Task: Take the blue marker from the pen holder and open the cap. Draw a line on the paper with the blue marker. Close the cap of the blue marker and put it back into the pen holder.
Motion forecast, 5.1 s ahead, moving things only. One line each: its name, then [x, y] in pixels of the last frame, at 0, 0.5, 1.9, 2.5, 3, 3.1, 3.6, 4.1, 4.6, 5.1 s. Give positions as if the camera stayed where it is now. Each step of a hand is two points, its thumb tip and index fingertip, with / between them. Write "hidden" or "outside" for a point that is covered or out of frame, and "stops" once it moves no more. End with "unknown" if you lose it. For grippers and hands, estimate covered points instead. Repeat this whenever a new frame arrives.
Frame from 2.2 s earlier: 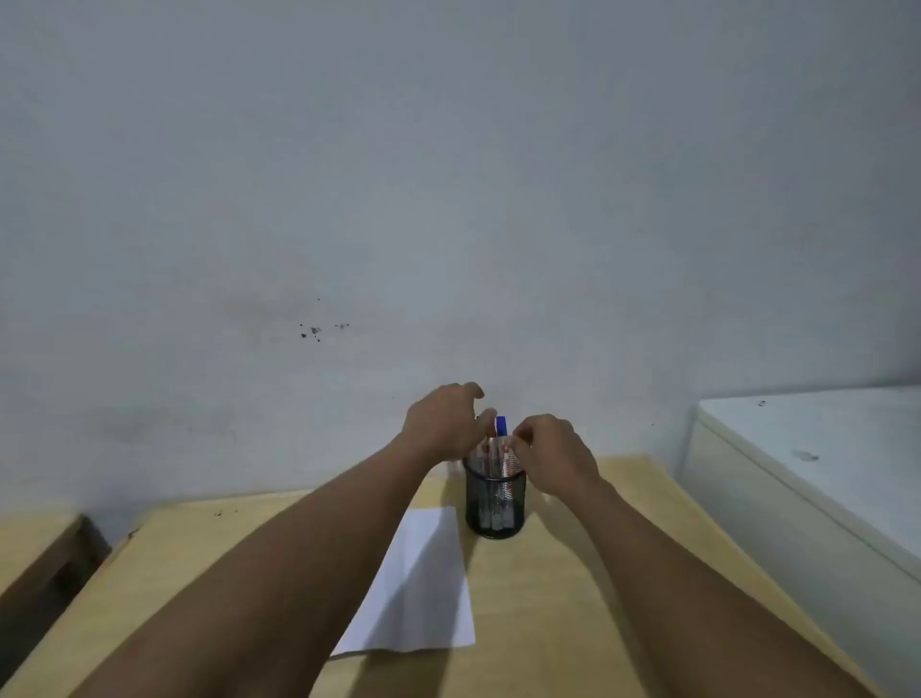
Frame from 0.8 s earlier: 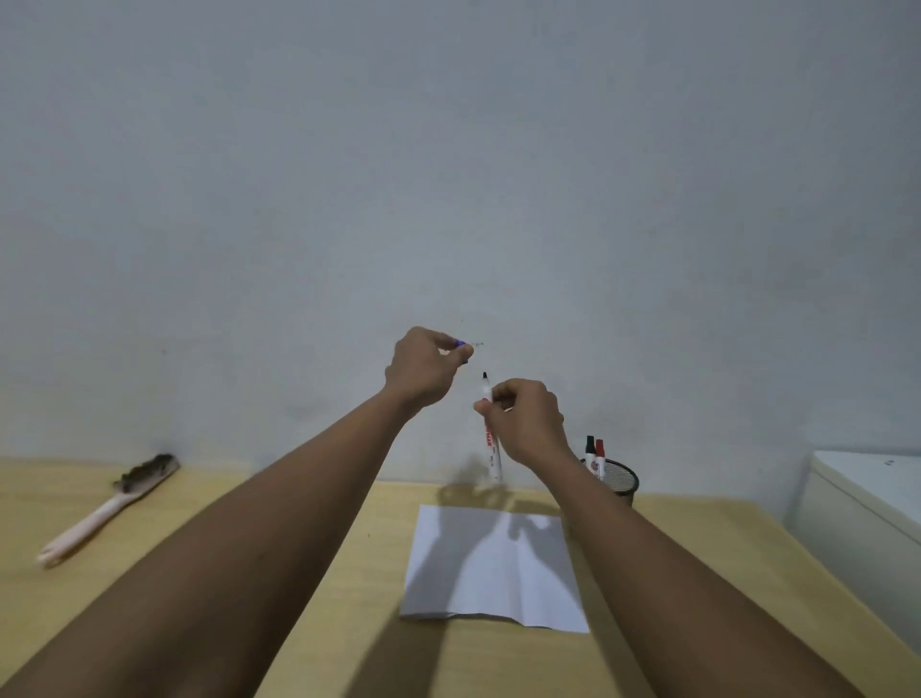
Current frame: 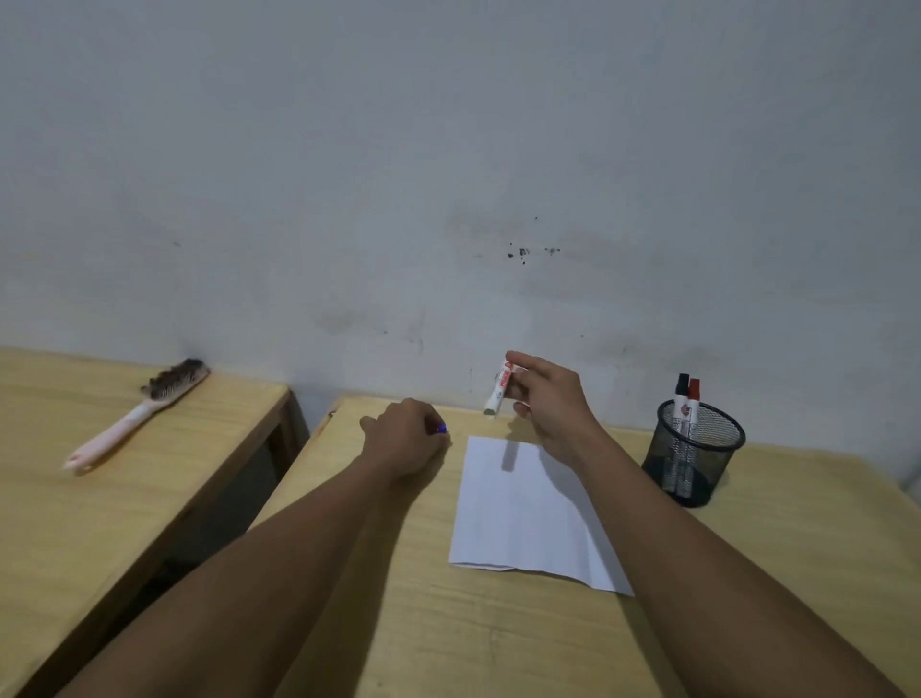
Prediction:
blue marker: [499, 387] [511, 385] [514, 404] [525, 398] [584, 363] [590, 367] [681, 313] [765, 261] [775, 304] [735, 387]
blue marker cap: [440, 429] [442, 431] [442, 431] [442, 431] [442, 431] [442, 427] [555, 332] [647, 289] [722, 257] [753, 335]
left hand: [447, 432]/[441, 423] [487, 510]/[479, 462] [483, 523]/[475, 456] [486, 519]/[477, 456] [460, 431]/[445, 400] [456, 422]/[451, 412] [554, 331]/[552, 328] [654, 301]/[644, 287] [766, 259]/[766, 237] [722, 360]/[696, 336]
right hand: [516, 376]/[503, 360] [481, 396]/[481, 412] [480, 418]/[481, 430] [490, 406]/[487, 417] [546, 366]/[536, 375] [551, 368]/[543, 379] [627, 308]/[611, 324] [692, 253]/[662, 291] [734, 311]/[745, 274] [739, 361]/[762, 310]

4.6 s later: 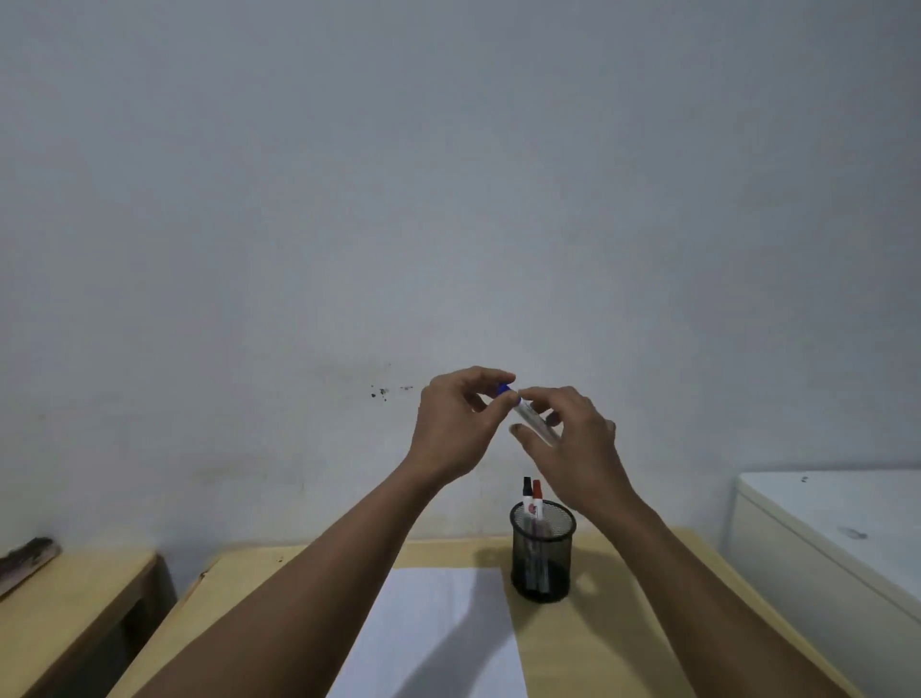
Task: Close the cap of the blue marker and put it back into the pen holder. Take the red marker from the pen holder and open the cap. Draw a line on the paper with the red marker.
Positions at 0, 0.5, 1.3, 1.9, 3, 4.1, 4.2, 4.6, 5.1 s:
blue marker: [534, 419] [559, 481] [544, 528] stops
blue marker cap: [502, 389] [566, 437] [541, 488] stops
red marker: [538, 530] [538, 530] [542, 497] [504, 405] [410, 474] [399, 525] [394, 528] [397, 540] [394, 540]
red marker cap: [537, 488] [537, 488] [493, 448] [447, 405] [356, 476] [313, 578] stops
left hand: [513, 391]/[513, 376] [542, 461]/[527, 444] [550, 438]/[546, 458] [439, 390]/[450, 407] [351, 458]/[362, 479] [364, 625]/[360, 593] [365, 638]/[362, 597] [361, 653]/[357, 591] [359, 656]/[356, 592]
right hand: [512, 427]/[514, 400] [553, 461]/[560, 418] [565, 453]/[562, 438] [493, 395]/[493, 391] [392, 484]/[387, 467] [370, 540]/[380, 532] [365, 545]/[372, 537] [362, 559]/[366, 557] [360, 560]/[363, 558]

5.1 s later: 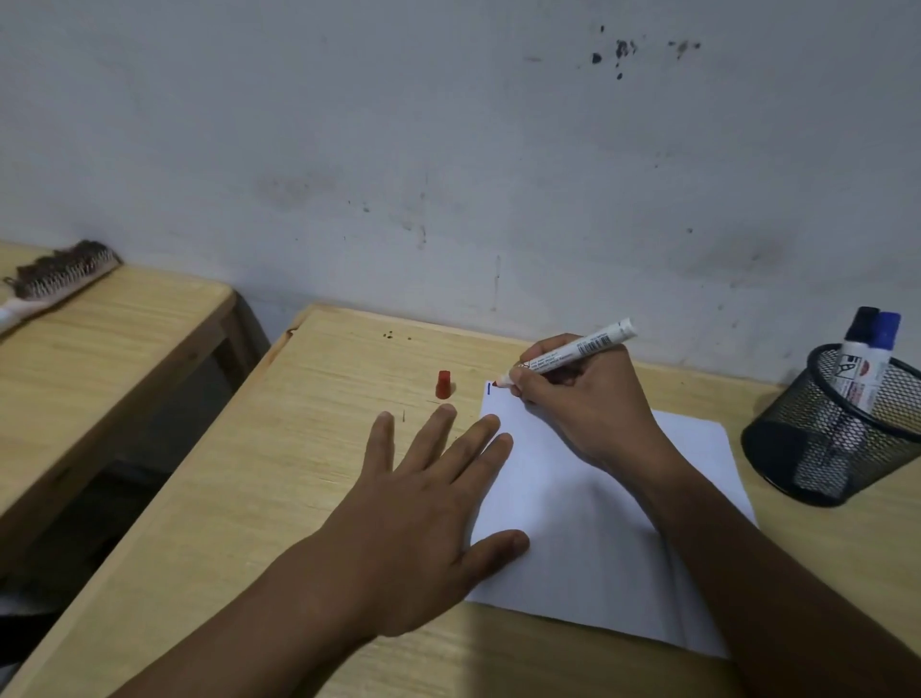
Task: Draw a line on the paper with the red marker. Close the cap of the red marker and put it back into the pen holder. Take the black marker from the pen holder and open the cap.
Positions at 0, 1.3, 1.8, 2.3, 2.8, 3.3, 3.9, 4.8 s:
red marker: [567, 354] [773, 339] hidden hidden hidden outside [891, 411] hidden
red marker cap: [443, 383] hidden outside hidden hidden outside [919, 327] hidden
black marker: [839, 393] [839, 393] [839, 393] [839, 393] [839, 393] [839, 393] [842, 401] outside
black marker cap: [862, 324] [862, 324] [862, 324] [862, 324] [862, 324] [862, 324] [877, 315] outside
left hand: [524, 526]/[512, 422] [467, 356]/[464, 361] outside unknown
right hand: [513, 371]/[518, 370] [682, 333]/[692, 327] outside unknown

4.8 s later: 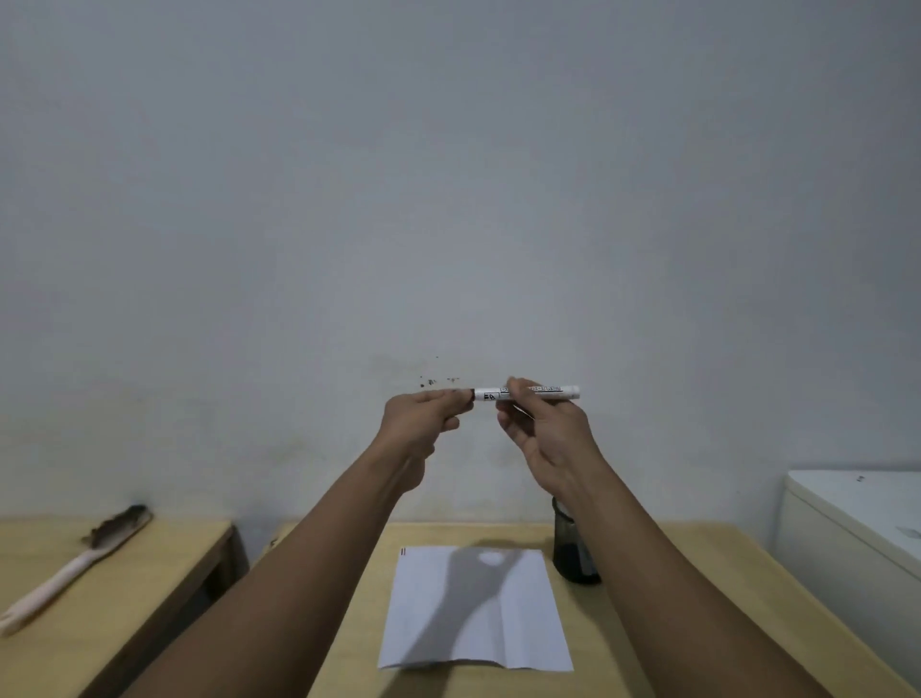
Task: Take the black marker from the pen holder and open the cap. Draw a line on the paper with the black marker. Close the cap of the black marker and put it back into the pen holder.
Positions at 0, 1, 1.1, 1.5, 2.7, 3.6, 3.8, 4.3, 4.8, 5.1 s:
black marker: [524, 393] [473, 424] [479, 428] [477, 470] [450, 525] [449, 526] [450, 525] [472, 489] [508, 475] [527, 428]
black marker cap: [471, 394] [422, 422] [416, 428] [380, 502] [378, 544] [378, 544] [378, 544] [378, 544] [389, 523] [444, 429]
left hand: [469, 388]/[469, 398] [422, 409]/[423, 421] [414, 412]/[417, 424] [389, 497]/[386, 488] [417, 603]/[411, 562] [418, 601]/[413, 560] [419, 602]/[413, 560] [418, 591]/[410, 551] [383, 514]/[387, 517] [436, 427]/[442, 426]
right hand: [506, 384]/[507, 384] [451, 425]/[450, 412] [459, 424]/[455, 421] [454, 475]/[458, 471] [418, 534]/[421, 532] [418, 543]/[419, 538] [417, 542]/[420, 538] [442, 493]/[447, 492] [474, 478]/[477, 475] [489, 425]/[491, 425]

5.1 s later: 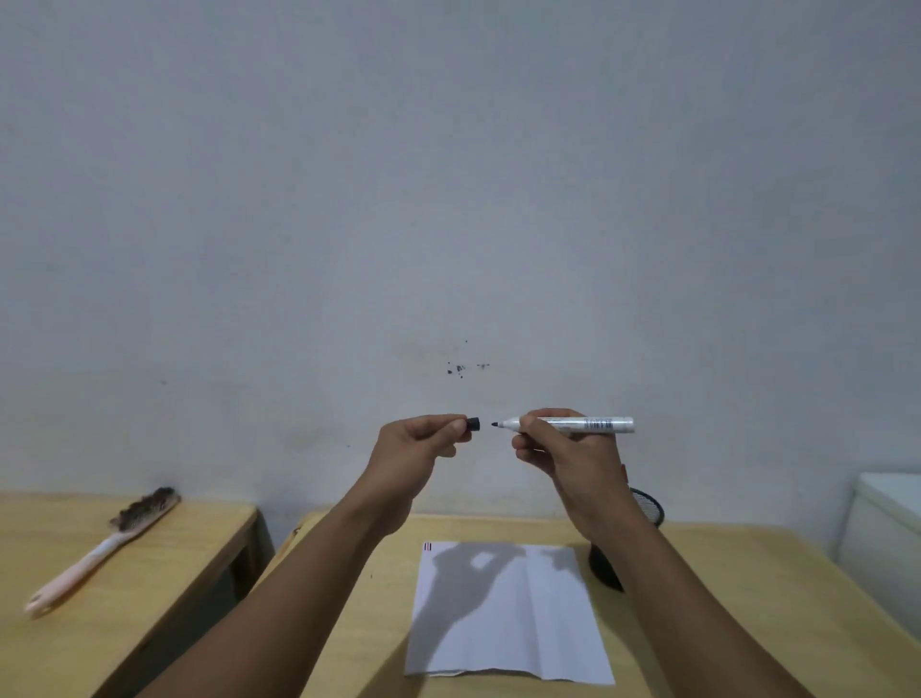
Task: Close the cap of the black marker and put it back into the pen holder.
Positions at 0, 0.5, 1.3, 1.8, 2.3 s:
black marker: [566, 425] [607, 397] [592, 394] [650, 449] [640, 506]
black marker cap: [472, 423] [526, 401] [563, 378] [653, 402] [634, 465]
left hand: [464, 422]/[470, 421] [514, 397]/[522, 398] [560, 372]/[559, 370] [620, 448]/[606, 422] [615, 493]/[600, 470]
right hand: [523, 421]/[525, 420] [549, 394]/[551, 396] [614, 389]/[639, 351] [645, 436]/[650, 386] [634, 472]/[627, 454]

